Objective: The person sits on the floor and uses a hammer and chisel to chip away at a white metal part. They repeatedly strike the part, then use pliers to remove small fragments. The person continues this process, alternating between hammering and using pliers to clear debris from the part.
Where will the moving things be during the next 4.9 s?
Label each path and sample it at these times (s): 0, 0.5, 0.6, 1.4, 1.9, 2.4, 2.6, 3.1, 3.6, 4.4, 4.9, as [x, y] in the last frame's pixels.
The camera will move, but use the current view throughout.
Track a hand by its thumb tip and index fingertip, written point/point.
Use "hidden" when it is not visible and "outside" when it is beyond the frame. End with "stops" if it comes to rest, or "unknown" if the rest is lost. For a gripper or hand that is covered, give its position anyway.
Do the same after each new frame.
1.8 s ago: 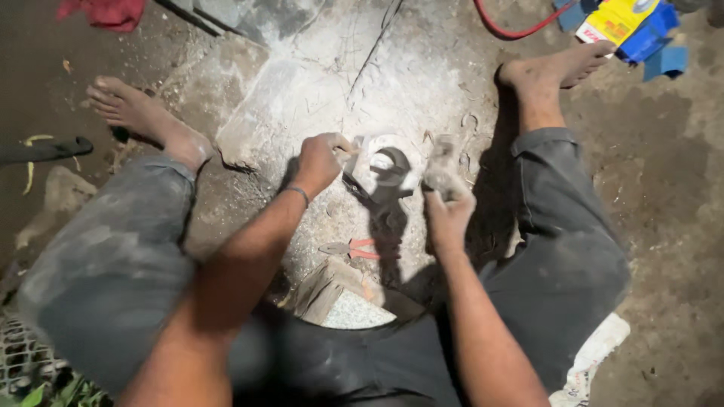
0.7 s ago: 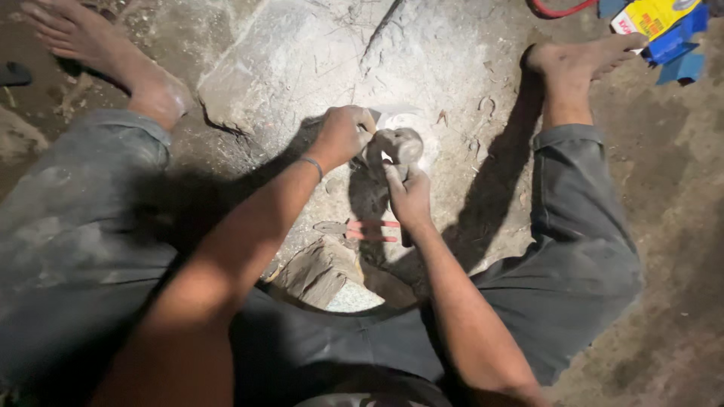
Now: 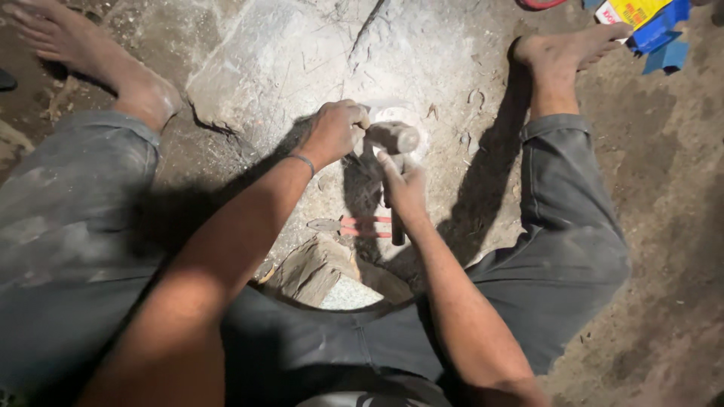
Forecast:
small metal-handled hammer: [396, 158] [391, 163] [390, 159] [429, 151] [409, 160] [424, 145] [409, 149] [398, 156] [351, 199] [339, 228] [339, 228]
small copper-colored metal piece: hidden hidden hidden [373, 129] [360, 131] hidden hidden hidden [378, 121] [390, 159] [396, 161]
left hand: [361, 130]/[364, 125] [361, 129]/[363, 123] [363, 135]/[365, 121] [353, 125]/[364, 122] [357, 127]/[360, 124] [358, 129]/[354, 130] [358, 128]/[353, 126] [355, 130]/[354, 128] [382, 121]/[369, 117] [380, 115]/[369, 88] [367, 106]/[360, 87]
right hand: [386, 157]/[389, 175] [377, 162]/[380, 179] [377, 159]/[383, 179] [409, 151]/[406, 159] [395, 156]/[393, 162] [410, 149]/[405, 162] [395, 158]/[391, 162] [388, 157]/[392, 151] [356, 193]/[366, 191] [394, 168]/[402, 165] [399, 162]/[402, 165]

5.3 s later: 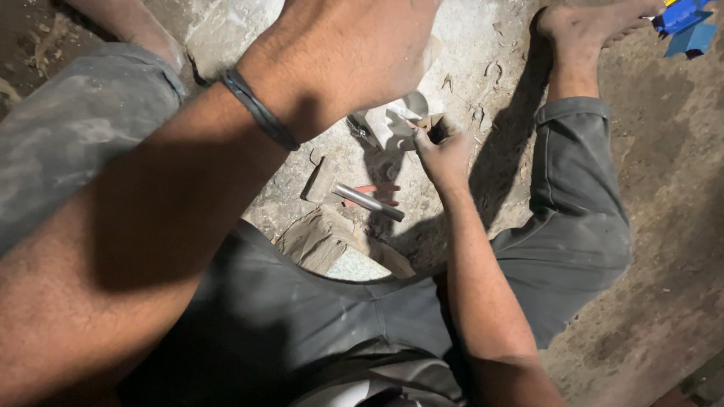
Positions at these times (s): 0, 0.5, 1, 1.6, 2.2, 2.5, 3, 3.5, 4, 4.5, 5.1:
small metal-handled hammer: [347, 192] [347, 192] [347, 192] [347, 192] [347, 192] [347, 192] [347, 192] [356, 191] [422, 132] [409, 139] [369, 190]
small copper-colored metal piece: [415, 125] hidden hidden hidden [480, 113] [482, 115] [441, 102] [388, 97] [382, 97] [384, 98] [461, 122]
left hand: [406, 28]/[411, 13] [408, 48]/[406, 24] [405, 44]/[406, 23] [402, 57]/[395, 43] [462, 115]/[471, 104] [471, 116]/[477, 106] [429, 98]/[429, 94] [377, 94]/[372, 93] [371, 91]/[371, 90] [375, 90]/[371, 87] [450, 131]/[448, 130]
right hand: [417, 130]/[420, 130] [412, 136]/[418, 134] [416, 131]/[422, 123] [422, 128]/[429, 123] [478, 133]/[500, 113] [483, 124]/[497, 106] [430, 133]/[436, 124] [354, 197]/[356, 179] [398, 138]/[397, 141] [392, 144]/[393, 144] [457, 139]/[449, 128]

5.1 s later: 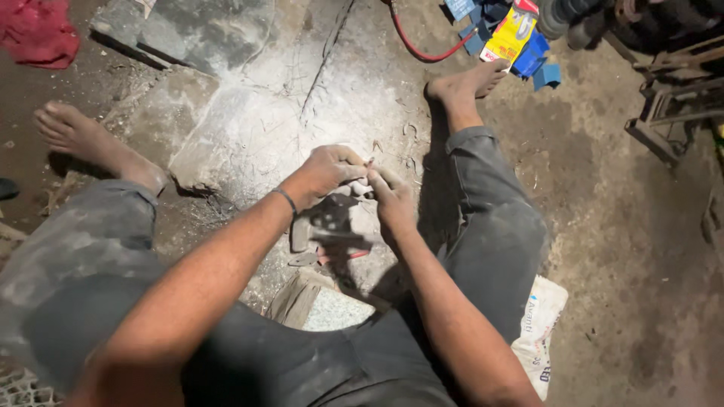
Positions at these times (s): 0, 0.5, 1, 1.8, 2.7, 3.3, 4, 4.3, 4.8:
left hand: [363, 171]/[362, 171] [334, 140]/[324, 129] unknown
right hand: [371, 176]/[365, 171] [367, 182]/[372, 176] [364, 175]/[366, 173] [312, 168]/[316, 162] [353, 188]/[356, 183] [352, 189]/[353, 186] [356, 183]/[359, 186] [381, 187]/[377, 188] [391, 185]/[386, 165]

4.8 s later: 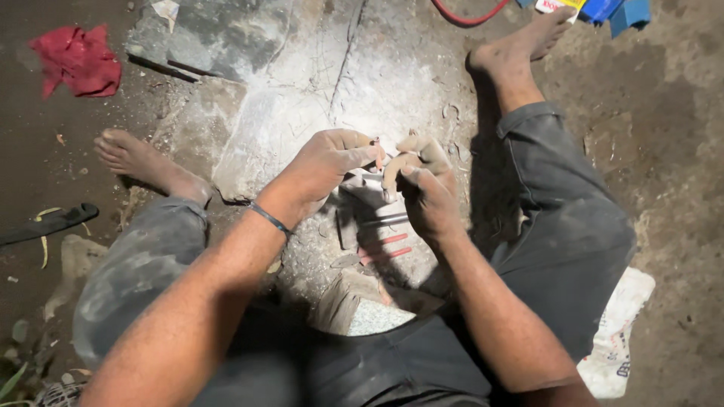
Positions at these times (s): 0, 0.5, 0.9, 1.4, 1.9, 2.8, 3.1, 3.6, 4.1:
small copper-colored metal piece: [380, 151] [557, 164] hidden hidden hidden hidden hidden hidden hidden
small thin metal piece: hidden hidden hidden hidden hidden hidden [416, 124] [405, 138] [398, 147]
left hand: [378, 152]/[381, 163] [355, 150]/[355, 146] [300, 143]/[300, 143] [322, 140]/[317, 130] [328, 139]/[321, 118] [381, 135]/[377, 117] [405, 135]/[400, 133] [395, 149]/[396, 143] [386, 145]/[390, 139]
right hand: [408, 172]/[401, 151] [576, 155]/[562, 162] [538, 262]/[532, 259] [554, 254]/[554, 258] [491, 110]/[498, 100] [429, 95]/[444, 93] [424, 123]/[432, 122] [418, 141]/[417, 136] [407, 144]/[400, 144]

